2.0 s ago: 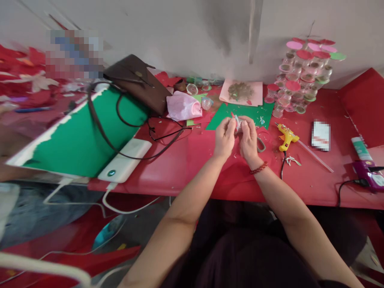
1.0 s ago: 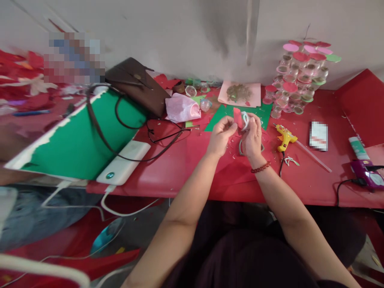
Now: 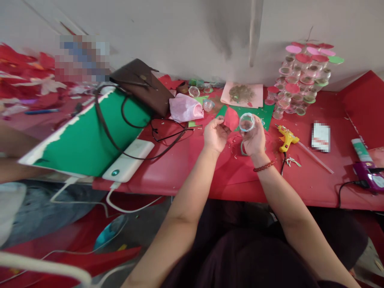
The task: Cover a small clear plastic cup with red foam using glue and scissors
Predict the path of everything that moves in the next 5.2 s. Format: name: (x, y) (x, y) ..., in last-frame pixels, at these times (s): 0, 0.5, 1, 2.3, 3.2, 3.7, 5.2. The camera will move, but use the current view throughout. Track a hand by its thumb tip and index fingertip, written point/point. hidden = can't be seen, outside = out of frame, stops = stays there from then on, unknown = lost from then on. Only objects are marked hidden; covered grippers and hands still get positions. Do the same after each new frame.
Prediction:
small clear plastic cup: (247, 123) (248, 121) (245, 121) (238, 127) (239, 130) (242, 129) (243, 128)
red foam circle: (231, 119) (237, 126) hidden hidden hidden hidden hidden
left hand: (222, 120)/(220, 121) (229, 130)/(230, 130) (244, 124)/(242, 129) (239, 117)/(234, 132) (237, 115)/(230, 132) (237, 114)/(230, 132) (243, 120)/(238, 135)
right hand: (257, 116)/(250, 117) (255, 117)/(252, 116) (249, 120)/(248, 116) unknown

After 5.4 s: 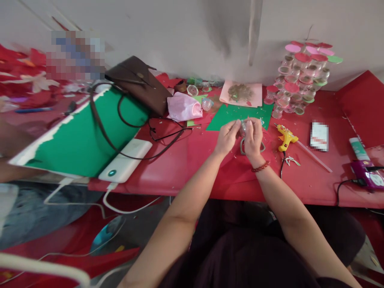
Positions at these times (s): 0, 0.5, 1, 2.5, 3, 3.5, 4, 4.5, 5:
small clear plastic cup: (244, 127) (245, 129) (245, 129) (240, 118) (232, 120) stops
left hand: (242, 118)/(239, 135) (242, 119)/(237, 132) (241, 119)/(238, 132) (235, 114)/(238, 116) (231, 113)/(230, 114) (234, 118)/(232, 111) (236, 121)/(233, 111) (237, 122)/(234, 112) (231, 118)/(231, 110)
right hand: (249, 122)/(244, 124) (249, 123)/(244, 126) (251, 122)/(244, 127) (241, 123)/(240, 119) (234, 127)/(233, 124) (236, 126)/(232, 128) (242, 127)/(238, 129) (243, 125)/(239, 128) (257, 118)/(252, 121)

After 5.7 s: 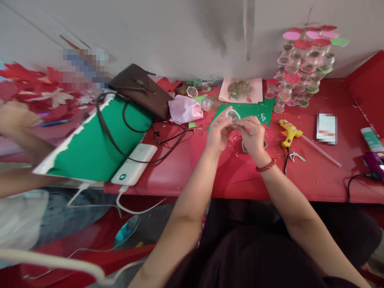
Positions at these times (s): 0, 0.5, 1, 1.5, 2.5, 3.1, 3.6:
small clear plastic cup: (232, 118) (236, 120) (227, 118) (231, 119) (233, 121) (234, 123) (237, 124)
left hand: (231, 117)/(230, 108) (232, 120)/(234, 114) (221, 109)/(227, 106) (226, 111)/(230, 110) (228, 115)/(231, 111) (231, 117)/(234, 114) (236, 119)/(238, 116)
right hand: (235, 124)/(231, 127) (245, 120)/(242, 125) (243, 123)/(236, 124) (230, 127)/(228, 128) (239, 122)/(234, 126) (234, 127)/(233, 132) (241, 120)/(241, 124)

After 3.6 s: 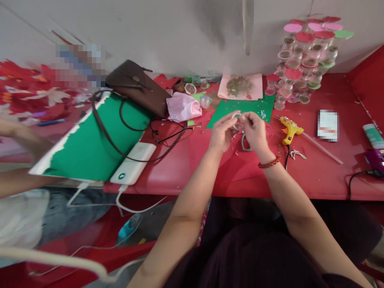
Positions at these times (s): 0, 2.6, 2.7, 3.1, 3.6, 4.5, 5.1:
right hand: (241, 117)/(240, 122) (236, 124)/(229, 124) (238, 122)/(232, 122) (253, 112)/(249, 115) (236, 122)/(231, 118) (241, 124)/(237, 126) (234, 122)/(235, 124)

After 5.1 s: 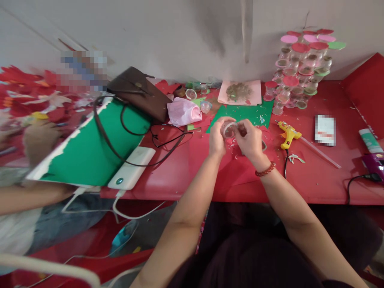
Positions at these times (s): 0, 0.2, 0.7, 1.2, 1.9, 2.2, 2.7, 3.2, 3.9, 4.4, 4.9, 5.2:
left hand: (224, 115)/(231, 123) (233, 118)/(236, 122) (238, 123)/(238, 122) (223, 116)/(227, 117) (238, 126)/(239, 118) (238, 130)/(239, 120) (228, 126)/(232, 118) (231, 121)/(238, 125) (228, 120)/(235, 123) (230, 120)/(236, 125) (232, 125)/(237, 126) (232, 126)/(236, 126)
right hand: (233, 127)/(235, 129) (237, 124)/(239, 126) (240, 127)/(238, 131) (245, 119)/(244, 127) (240, 124)/(237, 126) (244, 126)/(239, 126) (239, 122)/(238, 121) (240, 127)/(235, 129) (243, 119)/(240, 126) (239, 125)/(234, 127) stops

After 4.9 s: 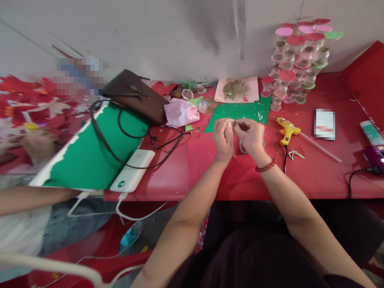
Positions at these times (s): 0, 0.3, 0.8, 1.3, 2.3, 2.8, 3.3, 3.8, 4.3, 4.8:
small clear plastic cup: (231, 126) (233, 127) (225, 125) (224, 124) (222, 124) (222, 126) (224, 126) (224, 126) (225, 126) (221, 122)
left hand: (229, 123)/(234, 124) (229, 124)/(233, 124) (213, 118)/(224, 118) (214, 115)/(226, 116) (217, 113)/(221, 118) (222, 113)/(222, 118) (223, 117)/(224, 121) (219, 116)/(223, 118) (222, 116)/(224, 118) (213, 111)/(219, 112)
right hand: (235, 125)/(232, 128) (234, 125)/(232, 128) (239, 117)/(239, 124) (232, 125)/(228, 125) (229, 128)/(223, 130) (226, 132)/(220, 132) (229, 135)/(223, 137) (228, 133)/(221, 133) (228, 133)/(223, 136) (241, 120)/(238, 127)

